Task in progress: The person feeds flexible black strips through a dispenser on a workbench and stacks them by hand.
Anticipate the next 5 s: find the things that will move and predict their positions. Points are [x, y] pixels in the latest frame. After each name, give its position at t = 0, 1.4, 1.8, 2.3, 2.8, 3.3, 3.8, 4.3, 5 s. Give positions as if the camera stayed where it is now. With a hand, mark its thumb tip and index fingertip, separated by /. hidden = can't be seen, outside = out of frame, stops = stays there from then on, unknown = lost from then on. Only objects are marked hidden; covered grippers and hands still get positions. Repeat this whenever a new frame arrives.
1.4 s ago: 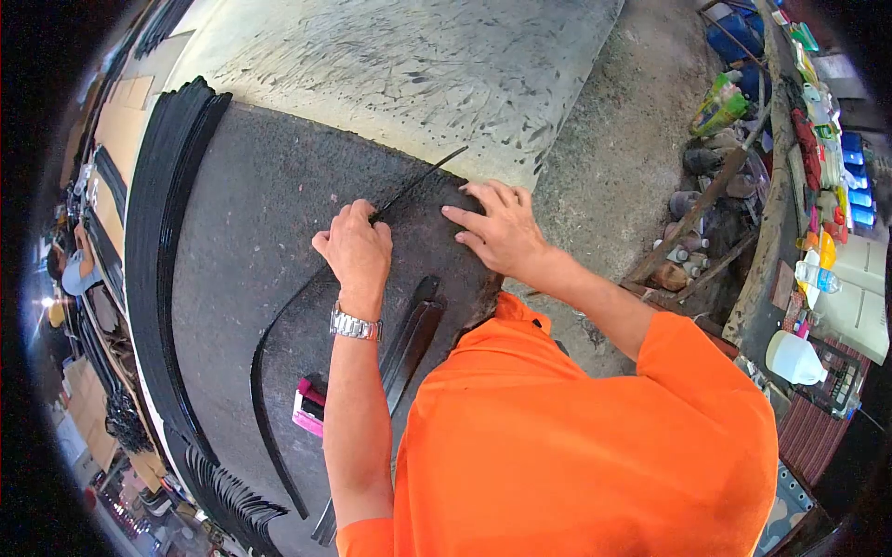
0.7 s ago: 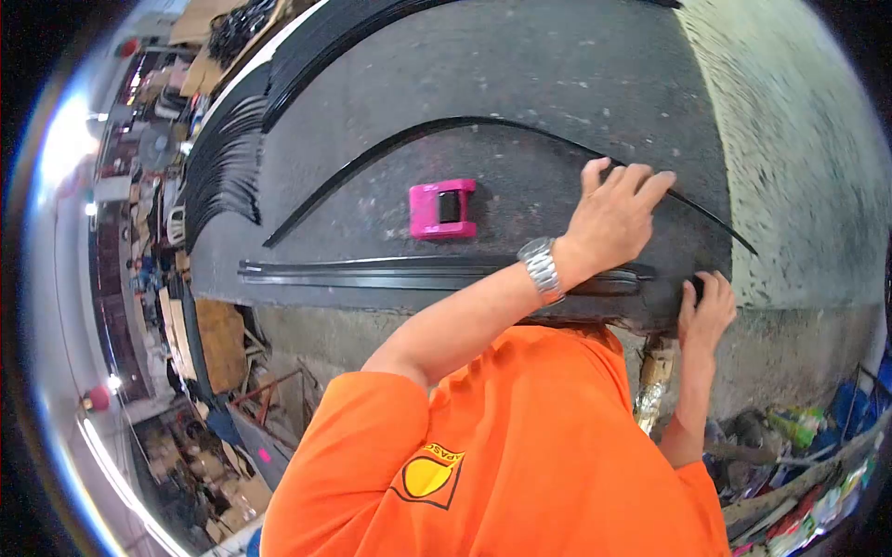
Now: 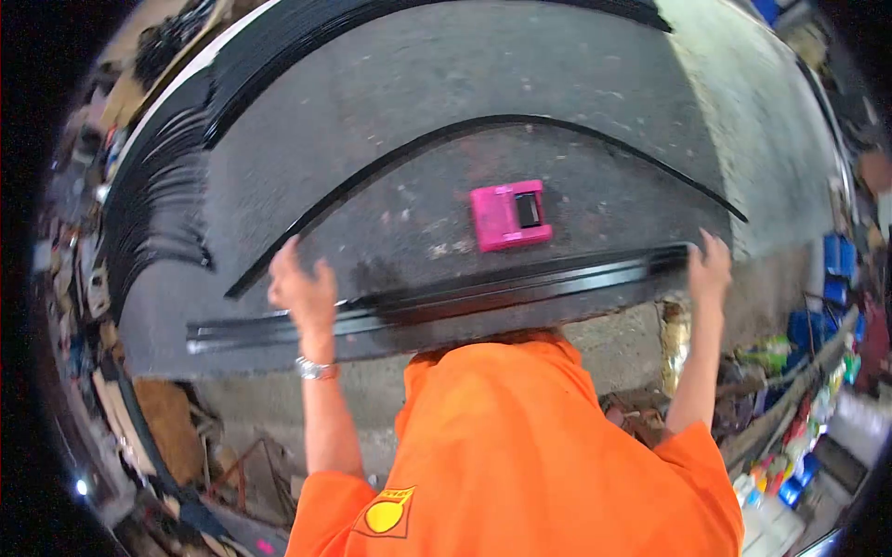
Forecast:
flexible black strip: [481, 121] [462, 49] outside outside outside [414, 11] [356, 17] [369, 12] [369, 12]
left hand: [322, 265]/[295, 238] [219, 199]/[216, 191] [225, 138]/[219, 131] [233, 121]/[228, 115] [229, 132]/[227, 124] [236, 119]/[234, 117] [238, 113]/[238, 108] [294, 181]/[274, 172] [277, 211]/[265, 203]
right hand: [694, 249]/[703, 234] [702, 111]/[694, 80] [657, 38]/[650, 20] [647, 29]/[642, 11] [632, 37]/[644, 36] [637, 40]/[648, 37] [645, 54]/[657, 49] [622, 73]/[634, 65] [596, 122]/[606, 107]

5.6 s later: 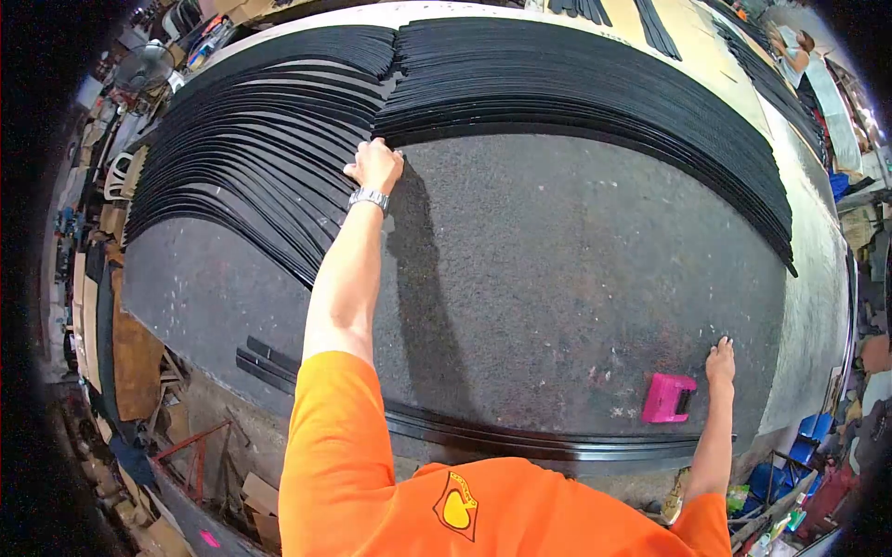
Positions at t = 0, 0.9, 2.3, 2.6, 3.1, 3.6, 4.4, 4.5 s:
flexible black strip: [585, 132] [599, 142] [630, 139] hidden hidden hidden hidden hidden
flexible black strip: hidden hidden [461, 426] [461, 426] [461, 426] [461, 426] [461, 426] [562, 427]
small black wiping pad: hidden hidden [443, 287] [490, 428] hidden hidden hidden hidden
left hand: [398, 154]/[382, 147] [374, 149]/[370, 149] [448, 300]/[436, 277] [501, 442]/[490, 417] [572, 473]/[557, 439] [573, 473]/[555, 437] [573, 471]/[567, 450] [576, 472]/[575, 461]
right hand: [713, 349]/[725, 337] [710, 344]/[723, 329] [584, 303]/[594, 281] [567, 376]/[574, 355] [573, 407]/[576, 393] [590, 393]/[597, 367] [667, 469]/[672, 455] [679, 464]/[687, 450]

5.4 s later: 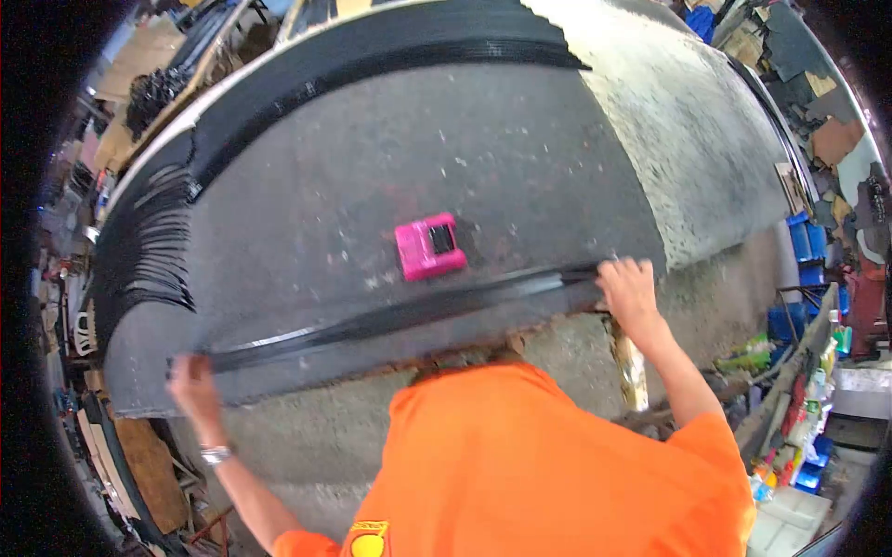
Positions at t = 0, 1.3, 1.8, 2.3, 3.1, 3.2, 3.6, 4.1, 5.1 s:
flexible black strip: [411, 309] [521, 84] [493, 92] [356, 147] [354, 337] [361, 336] [336, 343] stops
right hand: [601, 282]/[604, 276] [456, 234]/[455, 229] [440, 243]/[439, 236] [578, 237]/[572, 227] [554, 303]/[545, 294] [553, 304]/[544, 294] [550, 309]/[542, 299] [544, 302]/[536, 291] [543, 298]/[537, 288]

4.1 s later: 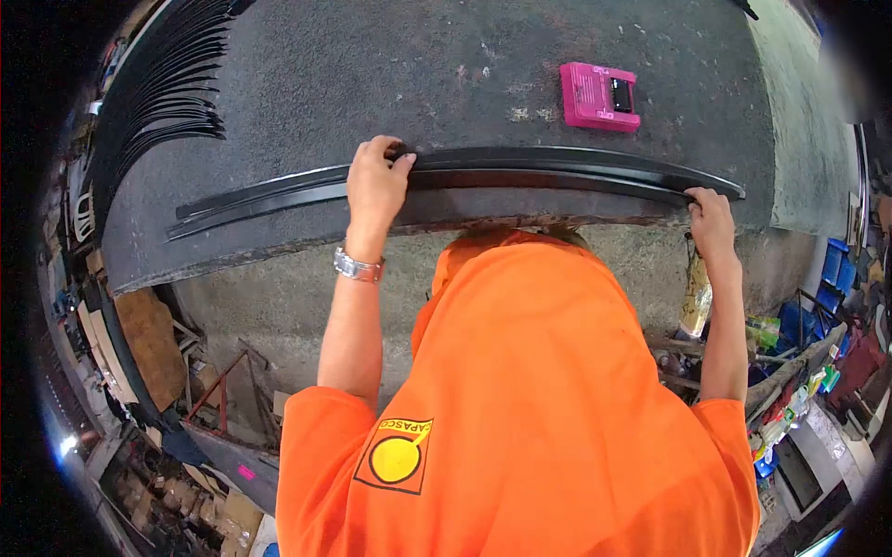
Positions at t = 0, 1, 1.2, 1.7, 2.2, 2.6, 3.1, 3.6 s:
flexible black strip: [453, 178] [450, 181] [445, 186] [434, 184] [481, 113] [462, 87] [589, 88] [650, 100]
left hand: [415, 153]/[402, 143] [411, 143]/[390, 131] [399, 169]/[388, 155] [518, 194]/[516, 163] [443, 126]/[457, 108] [425, 96]/[441, 80] [561, 88]/[575, 77] [607, 94]/[611, 84]
right hand: [695, 206]/[691, 192] [691, 201]/[689, 188] [693, 203]/[692, 189] [692, 202]/[691, 189] [600, 127]/[597, 119] [542, 100]/[541, 92] [626, 103]/[624, 98] [752, 153]/[752, 149]

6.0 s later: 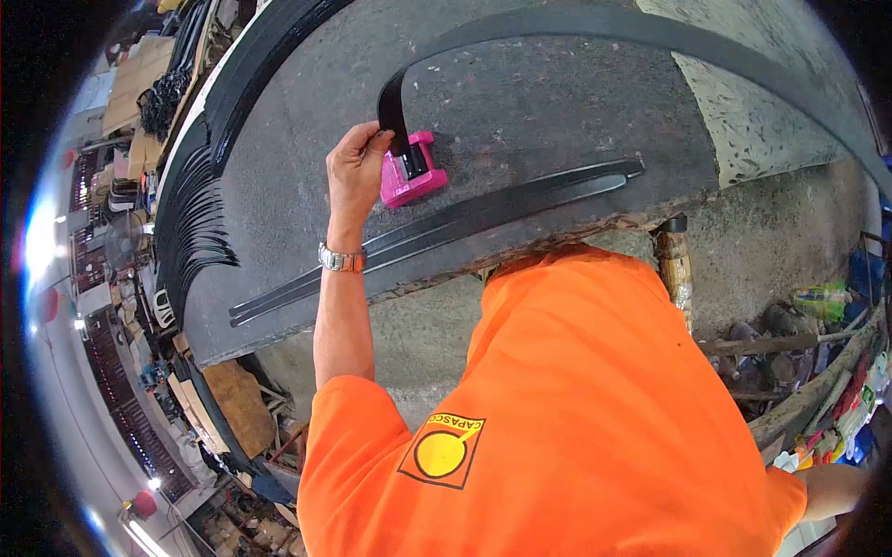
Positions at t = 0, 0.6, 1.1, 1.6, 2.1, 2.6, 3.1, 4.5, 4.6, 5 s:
flexible black strip: [655, 31] outside [319, 82] [234, 245] [246, 247] [303, 224] [381, 170] hidden hidden [677, 160]
left hand: [386, 135]/[384, 130] [338, 127]/[347, 128] [223, 239]/[225, 235] [161, 407]/[161, 407] [176, 406]/[177, 408] [190, 369]/[190, 371] [242, 304]/[240, 305] unknown

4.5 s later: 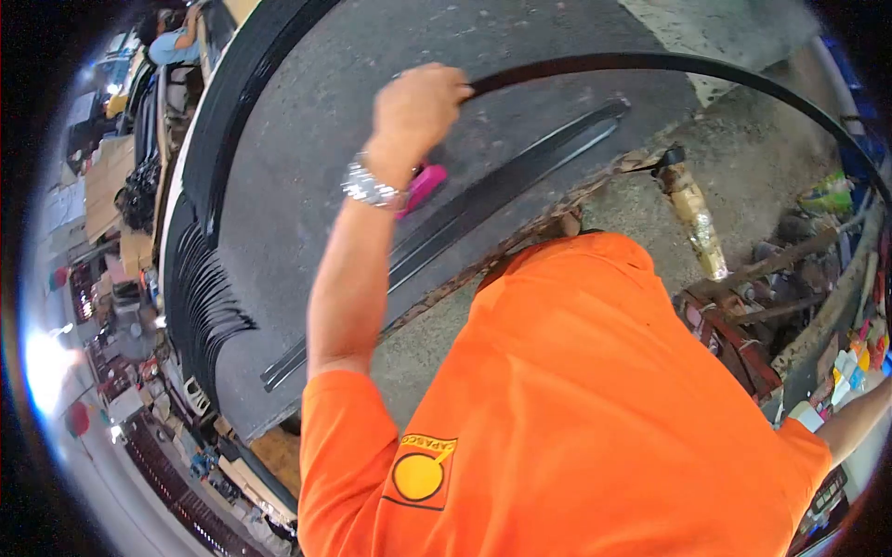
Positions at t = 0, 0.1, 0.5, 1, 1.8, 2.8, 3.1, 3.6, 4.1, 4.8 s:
flexible black strip: hidden hidden [661, 60] [453, 77] [312, 229] [411, 148] [479, 95] [620, 40] [691, 42] [397, 58]

